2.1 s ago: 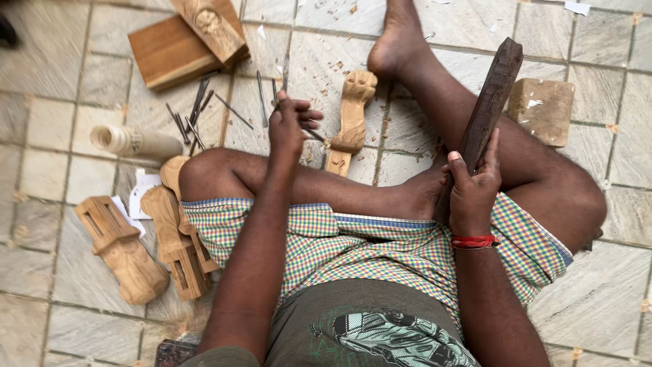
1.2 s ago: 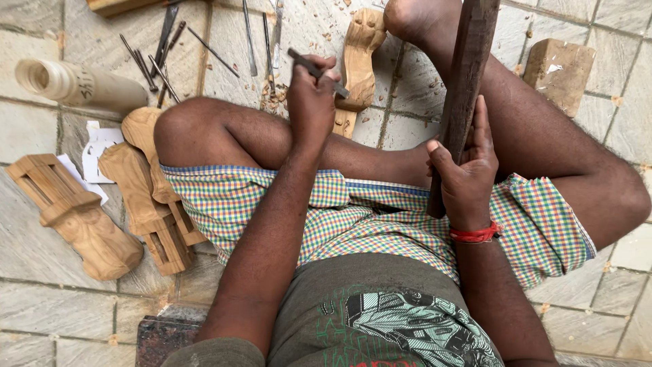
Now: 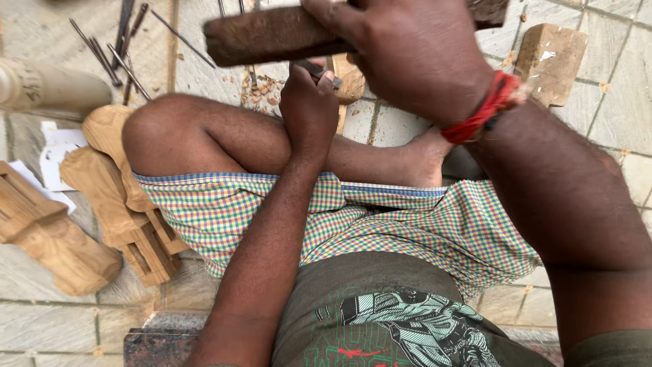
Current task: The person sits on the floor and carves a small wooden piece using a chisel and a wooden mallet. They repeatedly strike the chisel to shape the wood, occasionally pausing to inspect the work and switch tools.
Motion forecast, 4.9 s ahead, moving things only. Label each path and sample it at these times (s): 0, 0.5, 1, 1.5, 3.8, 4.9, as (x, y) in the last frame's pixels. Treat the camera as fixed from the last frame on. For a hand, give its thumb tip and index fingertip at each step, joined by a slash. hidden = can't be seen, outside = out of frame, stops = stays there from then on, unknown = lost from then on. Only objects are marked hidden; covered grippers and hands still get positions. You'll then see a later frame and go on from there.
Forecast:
long dark wooden mallet: (351, 25) (335, 16) (373, 28) (364, 22) (384, 24) (343, 26)
right hand: (348, 39)/(323, 1) (353, 39)/(338, 5) (359, 34)/outside (362, 42)/(331, 1) (391, 35)/outside (371, 46)/(348, 6)

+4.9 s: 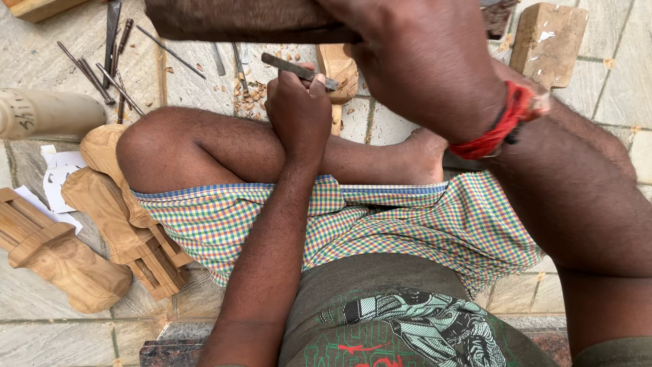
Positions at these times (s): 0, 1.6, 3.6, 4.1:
long dark wooden mallet: (321, 17) (343, 20) (369, 13) (354, 14)
wide flat steel chisel: (300, 70) (310, 67) (314, 59) (307, 55)
right hand: (353, 37)/outside (355, 36)/(325, 5) (393, 29)/(372, 5) (373, 34)/(372, 8)

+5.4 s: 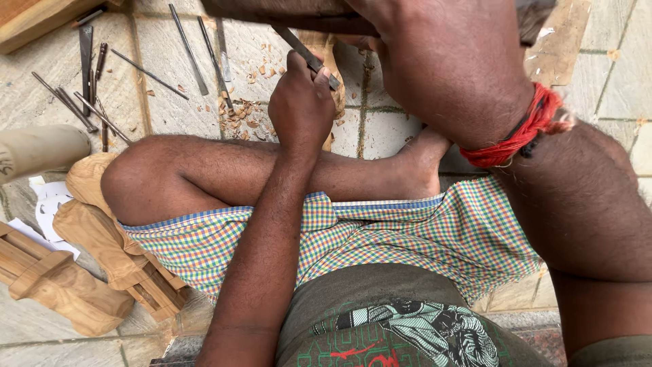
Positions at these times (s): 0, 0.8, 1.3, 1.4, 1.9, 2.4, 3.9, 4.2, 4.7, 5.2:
long dark wooden mallet: hidden (556, 41) (571, 19) (564, 29) (547, 36) (610, 55) (515, 58) (515, 72) (508, 95) (524, 118)
carved wooden paw-shaped leg: (330, 77) (330, 77) (335, 63) (313, 52) (356, 77) (356, 70) (362, 102) stops
wide flat steel chisel: (307, 57) (255, 61) (263, 70) stops
thin dark steel chisel: (215, 64) (215, 64) (215, 64) (215, 64) (215, 64) (215, 64) (347, 77) (398, 82) (400, 94) (398, 94)
left hand: (324, 73)/(310, 62) (311, 80)/(287, 86) (346, 111)/(314, 90) (338, 100)/(301, 83) (356, 134)/(326, 102) (355, 121)/(328, 95) (361, 79)/(362, 53) (404, 98)/(414, 88) (402, 107)/(410, 105) (399, 106)/(406, 103)

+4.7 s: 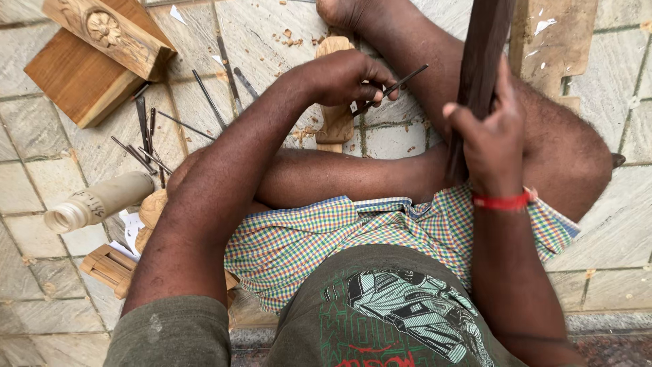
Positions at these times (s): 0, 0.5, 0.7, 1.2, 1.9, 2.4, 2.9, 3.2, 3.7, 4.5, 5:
long dark wooden mallet: (479, 71) (497, 91) (450, 104) (503, 96) (488, 96) (445, 99) (494, 83) (484, 84) (459, 92) (495, 89) (469, 85)
thin dark steel chisel: (391, 89) (391, 89) (389, 93) (378, 79) (392, 93) (391, 97) (392, 89) (392, 89) (388, 91) stops
left hand: (384, 101)/(395, 98) (383, 101)/(392, 97) (381, 104)/(389, 100) (365, 95)/(371, 93) (379, 106)/(391, 101) (375, 110)/(384, 104) (375, 107)/(382, 102) (375, 107)/(381, 103) (374, 108)/(379, 105) (373, 102)/(381, 92) (369, 105)/(373, 98)
right hand: (451, 108)/(497, 56) (451, 154)/(506, 95) (446, 163)/(489, 95) (462, 153)/(516, 100) (451, 149)/(502, 102) (449, 154)/(486, 99) (461, 138)/(499, 82) (460, 140)/(499, 83) (465, 149)/(495, 90) (475, 131)/(501, 93) (441, 127)/(469, 71)

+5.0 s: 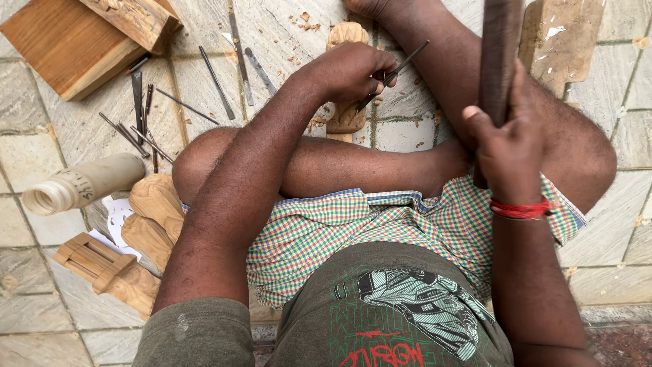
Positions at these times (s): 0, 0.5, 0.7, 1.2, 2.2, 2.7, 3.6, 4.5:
long dark wooden mallet: (496, 76) (467, 65) (450, 68) (499, 66) (442, 60) (447, 60) (539, 70) (524, 61)
carved wooden paw-shaped leg: (346, 87) (346, 87) (346, 87) (346, 87) (346, 87) (346, 87) (346, 87) (373, 73)
thin dark steel chisel: (394, 73) (389, 74) (389, 78) (387, 70) (378, 69) (376, 70) (305, 55) (320, 52)
left hand: (382, 91)/(386, 84) (381, 93)/(385, 86) (379, 92)/(383, 86) (376, 91)/(379, 83) (360, 85)/(368, 80) (356, 89)/(364, 79) (293, 72)/(290, 69) (358, 119)/(333, 93)
right hand: (463, 118)/(497, 61) (462, 124)/(497, 63) (462, 122)/(499, 60) (470, 111)/(515, 52) (455, 116)/(480, 54) (455, 115)/(481, 45) (532, 82)/(527, 61) (520, 59)/(515, 38)

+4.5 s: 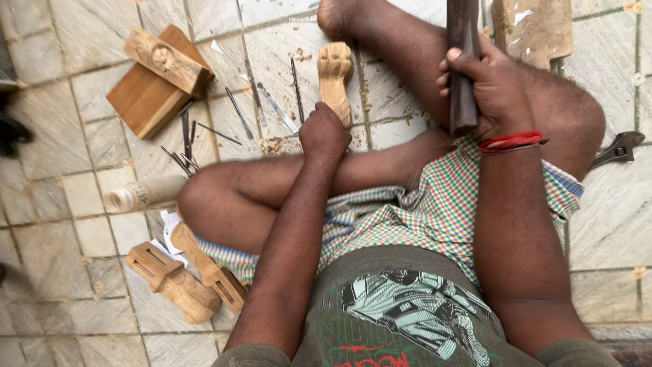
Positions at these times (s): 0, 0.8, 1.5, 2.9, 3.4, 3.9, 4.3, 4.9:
long dark wooden mallet: (463, 53) (462, 44) (447, 54) (400, 55) (395, 52) (413, 59) (388, 60) (369, 51)
carved wooden paw-shaped leg: (334, 90) (330, 102) stops
wide flat steel chisel: (277, 108) (276, 103) (333, 62) (345, 74) (343, 80) (324, 83) (327, 88) (325, 91)
left hand: (346, 133)/(321, 115) (287, 124)/(273, 131) (336, 96)/(336, 92) (347, 99)/(341, 90) (346, 103)/(339, 95) (332, 107)/(327, 96) (336, 108)/(329, 99) (336, 111)/(332, 100)
right hand: (454, 53)/(452, 37) (465, 51)/(459, 47) (435, 61)/(453, 20) (417, 97)/(419, 28) (422, 97)/(414, 31) (422, 101)/(422, 35) (411, 90)/(401, 37) (403, 85)/(388, 31)

